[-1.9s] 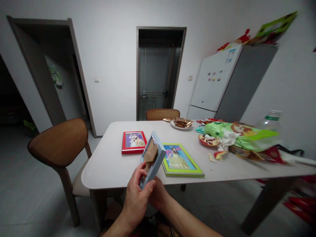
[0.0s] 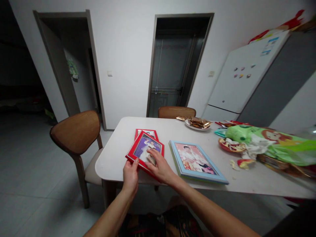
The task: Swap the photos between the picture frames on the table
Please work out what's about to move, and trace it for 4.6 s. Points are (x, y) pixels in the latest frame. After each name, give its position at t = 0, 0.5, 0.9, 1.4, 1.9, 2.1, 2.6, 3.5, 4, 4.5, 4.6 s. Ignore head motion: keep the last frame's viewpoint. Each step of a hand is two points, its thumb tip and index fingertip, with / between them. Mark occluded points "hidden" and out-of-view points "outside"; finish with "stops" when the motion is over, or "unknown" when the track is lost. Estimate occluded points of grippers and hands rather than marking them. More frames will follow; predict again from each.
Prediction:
red picture frame: (146, 152) (153, 173) (151, 175) (150, 175) (151, 174) (151, 174) (152, 175) (151, 175) (152, 174) (155, 175) (155, 175)
brown backing board: hidden (154, 173) (152, 174) (150, 174) (151, 174) (151, 174) (150, 175) (150, 174) (151, 173) (145, 168) (138, 169)
left hand: (138, 158)/(137, 154) (164, 201)/(169, 187) (154, 205)/(156, 186) (147, 205)/(144, 191) (147, 205)/(145, 187) (148, 205)/(145, 190) (147, 207)/(145, 193) (148, 205)/(145, 193) (148, 205)/(147, 189) (136, 170)/(134, 161) (128, 167)/(126, 160)
right hand: (147, 162)/(147, 153) (168, 167)/(167, 153) (167, 175)/(162, 167) (163, 168)/(161, 170) (141, 168)/(139, 169) (141, 165)/(140, 167) (147, 160)/(145, 157) (154, 189)/(148, 186) (154, 178)/(150, 169) (151, 171)/(148, 162) (155, 169)/(152, 162)

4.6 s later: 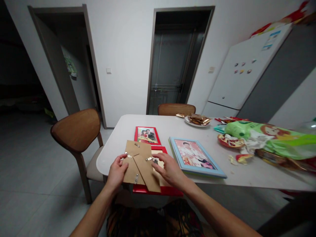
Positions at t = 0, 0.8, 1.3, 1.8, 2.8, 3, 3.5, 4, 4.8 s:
brown backing board: (139, 164) (124, 168) (117, 166) stops
purple wedding photo with cream backing paper: hidden (156, 166) (150, 157) (130, 164) (134, 156) (138, 149) (158, 168) (156, 166) (154, 166)
left hand: (129, 163)/(127, 156) (120, 167)/(119, 158) (156, 171)/(160, 159) (118, 174)/(114, 165) (136, 173)/(140, 157) (136, 160)/(137, 151) (140, 173)/(139, 161) (145, 186)/(147, 174) (146, 184)/(148, 179)
right hand: (155, 165)/(153, 157) (172, 166)/(170, 153) (166, 160)/(168, 148) (170, 168)/(168, 165) (143, 152)/(147, 138) (148, 150)/(149, 143) (167, 159)/(164, 149) (164, 157)/(159, 149) (163, 155)/(160, 150)

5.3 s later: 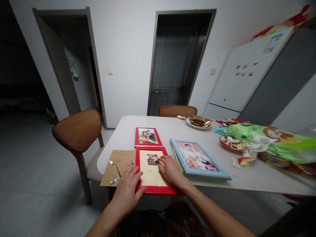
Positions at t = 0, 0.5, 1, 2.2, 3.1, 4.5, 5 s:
brown backing board: (118, 167) (119, 164) (152, 167) (154, 168) (154, 168) (152, 169) (154, 171)
left hand: (142, 187)/(143, 174) (114, 180)/(116, 168) (150, 186)/(151, 173) (152, 198)/(148, 185) (151, 196)/(148, 183) (151, 201)/(147, 188) (153, 201)/(156, 185)
right hand: (159, 164)/(157, 161) (123, 184)/(124, 171) (169, 183)/(161, 171) (165, 165)/(162, 167) (156, 189)/(151, 187) (149, 151)/(151, 153) (160, 151)/(158, 151)

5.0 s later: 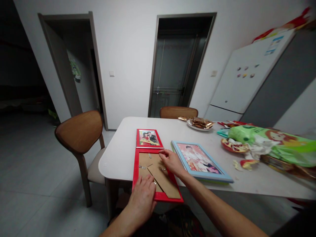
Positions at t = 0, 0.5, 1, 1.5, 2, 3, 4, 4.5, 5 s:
red picture frame: (155, 174) (162, 156) (202, 154) (198, 157) stops
purple wedding photo with cream backing paper: hidden (164, 154) (202, 153) (198, 156) stops
red picture frame: (149, 138) (149, 138) (149, 138) (149, 138) (149, 139) (142, 153) (149, 166) stops
brown backing board: hidden hidden hidden hidden hidden (146, 154) (148, 165) stops
left hand: (154, 204)/(157, 188) (162, 169)/(158, 165) (192, 162)/(185, 151) (177, 163)/(172, 152) (151, 162)/(151, 153) (144, 164)/(134, 149) (141, 187)/(136, 170) (141, 189)/(141, 183) (143, 190)/(140, 183)
right hand: (161, 153)/(158, 153) (162, 167)/(156, 168) (209, 152)/(205, 149) (200, 149)/(199, 144) (154, 154)/(149, 147) (156, 162)/(153, 154) (155, 177)/(153, 170) (149, 177)/(144, 174) (141, 159)/(141, 160)

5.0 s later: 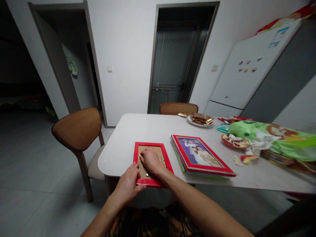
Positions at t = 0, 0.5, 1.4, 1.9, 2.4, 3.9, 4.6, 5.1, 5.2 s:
brown backing board: (151, 163) (152, 164) (152, 160) (127, 159) (119, 158) (115, 160) stops
couple photo with white back: hidden hidden hidden (153, 162) (153, 163) (132, 161) (132, 157) (145, 158) (149, 159)
left hand: (144, 187)/(141, 181) (143, 188)/(141, 180) (143, 186)/(143, 172) (120, 163)/(119, 156) (111, 163)/(110, 157) (120, 170)/(119, 162) (134, 175)/(138, 158) (137, 160)/(135, 152) (138, 162)/(134, 152)
right hand: (141, 156)/(142, 157) (162, 159)/(158, 159) (156, 165)/(154, 157) (161, 160)/(160, 153) (169, 163)/(167, 153) (167, 163)/(165, 158) (141, 154)/(143, 143) (157, 157)/(158, 148) (162, 157)/(164, 148)

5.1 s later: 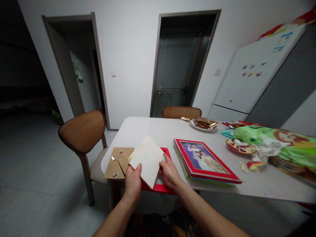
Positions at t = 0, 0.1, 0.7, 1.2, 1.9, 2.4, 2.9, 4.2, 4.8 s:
brown backing board: (120, 163) (120, 163) (120, 163) (120, 163) (122, 162) (146, 164) (158, 163) (158, 164) (156, 166)
couple photo with white back: (147, 161) (152, 163) (157, 165) (155, 164) (156, 166) (156, 166) hidden hidden hidden
left hand: (140, 163)/(138, 155) (141, 165)/(137, 155) (146, 180)/(148, 169) (148, 182)/(149, 174) (112, 179)/(113, 168) (139, 179)/(140, 165) (149, 178)/(149, 170) (152, 186)/(150, 171) (152, 191)/(151, 176)
right hand: (159, 160)/(161, 152) (164, 161)/(166, 152) (167, 158)/(164, 150) (160, 159)/(161, 156) (124, 180)/(126, 169) (158, 179)/(154, 167) (165, 179)/(162, 168) (156, 181)/(152, 176) (155, 172)/(150, 166)

